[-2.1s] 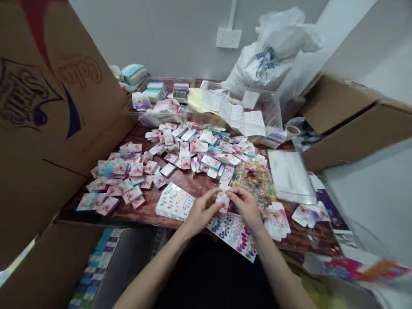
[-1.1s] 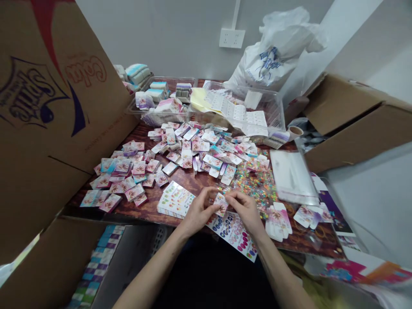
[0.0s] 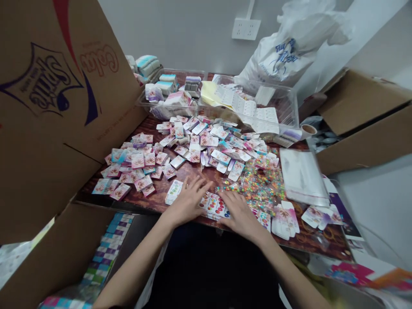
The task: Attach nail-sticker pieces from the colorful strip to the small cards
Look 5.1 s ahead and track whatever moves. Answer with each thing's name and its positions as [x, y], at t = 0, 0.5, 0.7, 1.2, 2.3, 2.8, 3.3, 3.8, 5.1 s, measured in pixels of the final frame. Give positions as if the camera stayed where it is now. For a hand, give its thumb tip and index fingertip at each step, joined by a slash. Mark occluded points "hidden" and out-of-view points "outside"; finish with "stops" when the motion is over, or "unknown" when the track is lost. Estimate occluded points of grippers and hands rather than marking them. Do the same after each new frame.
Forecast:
stack of colorful nail-sticker strips: [214, 204] [218, 205] [218, 203] [219, 193] [225, 192] stops
colorful nail-sticker strip: hidden hidden hidden hidden [222, 208] [227, 200] [227, 197] [223, 188] [225, 192]
small clear packet of colorful beads: hidden hidden hidden hidden hidden hidden hidden [254, 173] [226, 190]
left hand: [205, 207]/[213, 184] [201, 206]/[214, 192] [203, 204]/[215, 189] [207, 197]/[215, 184] [220, 193]/[226, 203] [223, 191]/[221, 194] [232, 194]/[234, 200] [226, 185]/[226, 191] [176, 143]/[172, 134]
right hand: [218, 216]/[217, 192] [225, 214]/[220, 193] [223, 209]/[221, 190] [225, 200]/[222, 183] [238, 197]/[232, 201] [233, 197]/[231, 203] [231, 197]/[232, 195] [255, 175]/[257, 178] [225, 189]/[228, 193]

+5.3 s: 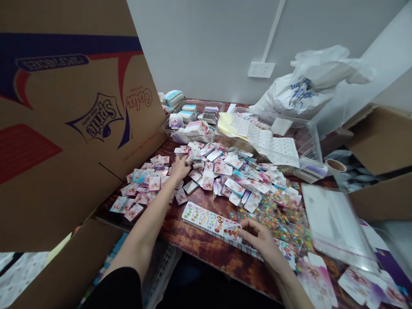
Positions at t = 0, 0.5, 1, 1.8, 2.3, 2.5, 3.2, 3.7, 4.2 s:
colorful nail-sticker strip: [236, 231] [239, 234] [261, 218] [250, 228] hidden hidden hidden hidden hidden
small clear packet of colorful beads: [236, 229] [240, 233] [264, 218] [253, 227] hidden hidden hidden hidden hidden
small pink floral card box: hidden [222, 179] [242, 221] [238, 227] [242, 231] [241, 232] [244, 233] [242, 229] [239, 232]
left hand: [191, 164]/[189, 157] [225, 186]/[230, 180] [244, 232]/[248, 225] [231, 231]/[238, 216] [228, 233]/[242, 220] [230, 235]/[242, 223] [245, 238]/[245, 222] [244, 237]/[240, 223] [241, 240]/[237, 216]
right hand: [237, 228]/[241, 233] [242, 230]/[245, 234] [268, 218]/[270, 218] [258, 226]/[263, 230] [249, 230]/[252, 238] [249, 231]/[249, 238] [252, 227]/[250, 229] [249, 225]/[248, 228] [244, 228]/[244, 228]

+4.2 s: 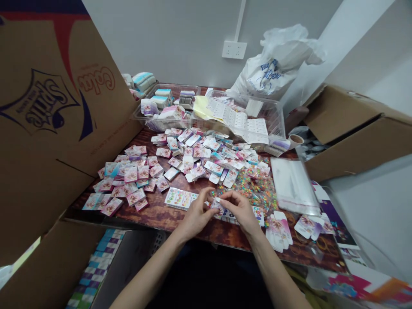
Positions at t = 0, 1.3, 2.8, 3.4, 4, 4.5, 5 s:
small pink floral card box: [217, 204] [129, 174] hidden hidden hidden hidden hidden
colorful nail-sticker strip: hidden hidden [228, 195] [233, 207] [218, 205] stops
left hand: [219, 210]/[216, 191] [141, 175]/[134, 165] [162, 184]/[163, 171] [172, 177]/[174, 170] [203, 185]/[203, 193] [217, 208]/[221, 196] [213, 200]/[213, 203]
right hand: [221, 199]/[221, 200] [215, 211]/[213, 196] [232, 197]/[229, 198] [232, 197]/[231, 199] [223, 206]/[222, 209] [219, 208]/[214, 209] [224, 208]/[225, 214]

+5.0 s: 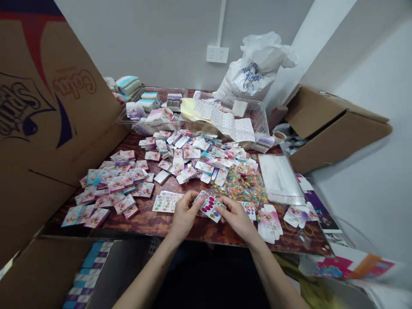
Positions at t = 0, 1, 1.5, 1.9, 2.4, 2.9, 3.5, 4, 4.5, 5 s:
colorful nail-sticker strip: [210, 206] [216, 210] [205, 200] [204, 201] [210, 201] [211, 204] [215, 205] [205, 195] [208, 198] [209, 193]
small clear packet of colorful beads: hidden hidden [242, 182] [238, 182] [213, 199] [212, 200] [215, 204] [206, 196] [210, 196] [211, 192]
small pink floral card box: hidden hidden hidden hidden hidden hidden [177, 157] [183, 184] [198, 199] [203, 197]
left hand: [204, 199]/[204, 202] [219, 208]/[220, 216] [208, 198]/[207, 208] [208, 198]/[205, 209] [211, 201]/[211, 209] [212, 211]/[215, 216] [187, 175]/[186, 160] [191, 181]/[187, 186] [199, 192]/[200, 199] [200, 189]/[201, 195]
right hand: [216, 206]/[217, 211] [215, 205]/[214, 212] [242, 187]/[241, 189] [241, 181]/[245, 180] [214, 203]/[215, 203] [210, 205]/[209, 199] [216, 203]/[219, 206] [208, 197]/[209, 201] [210, 197]/[212, 201] [212, 192]/[214, 194]

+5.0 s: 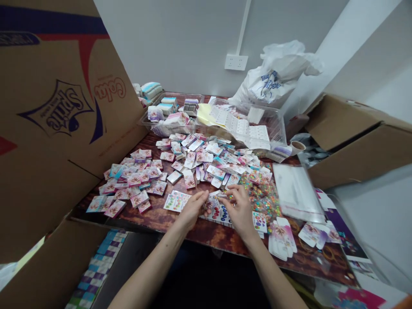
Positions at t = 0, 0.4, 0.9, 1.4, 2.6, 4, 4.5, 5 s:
small pink floral card box: [213, 201] [217, 202] [219, 202] [222, 202] [217, 202] [158, 175] hidden hidden
left hand: [210, 192]/[211, 199] [212, 192]/[215, 200] [215, 194]/[219, 203] [222, 203]/[222, 207] [218, 202]/[212, 192] [157, 172]/[158, 164] [156, 175]/[154, 167] [204, 201]/[201, 207]
right hand: [222, 197]/[224, 199] [225, 199]/[227, 204] [224, 199]/[225, 206] [223, 198]/[226, 205] [222, 196]/[219, 196] [230, 204]/[228, 203] [217, 214]/[214, 202] [215, 213]/[213, 195]

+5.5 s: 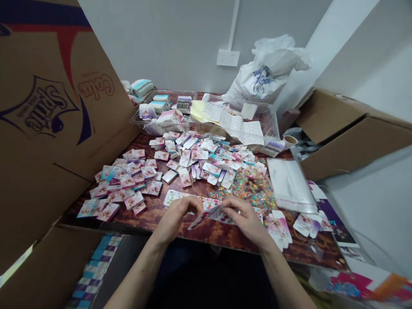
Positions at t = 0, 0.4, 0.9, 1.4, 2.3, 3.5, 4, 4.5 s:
colorful nail-sticker strip: [205, 215] [218, 216] [216, 208] [207, 199] [209, 204] [220, 210] [226, 210] [225, 207]
small clear packet of colorful beads: hidden hidden hidden [250, 194] [252, 186] [221, 208] [226, 212] [225, 209]
left hand: [197, 202]/[204, 215] [212, 203]/[215, 211] [218, 206]/[221, 210] [209, 198]/[209, 206] [215, 202]/[212, 211] [223, 215]/[219, 224] [179, 179]/[180, 179] [156, 179]/[160, 170]
right hand: [222, 207]/[220, 213] [221, 199]/[218, 205] [217, 207]/[220, 208] [253, 196]/[254, 198] [256, 187]/[257, 188] [220, 208]/[220, 208] [226, 206]/[228, 210] [227, 205]/[229, 207]

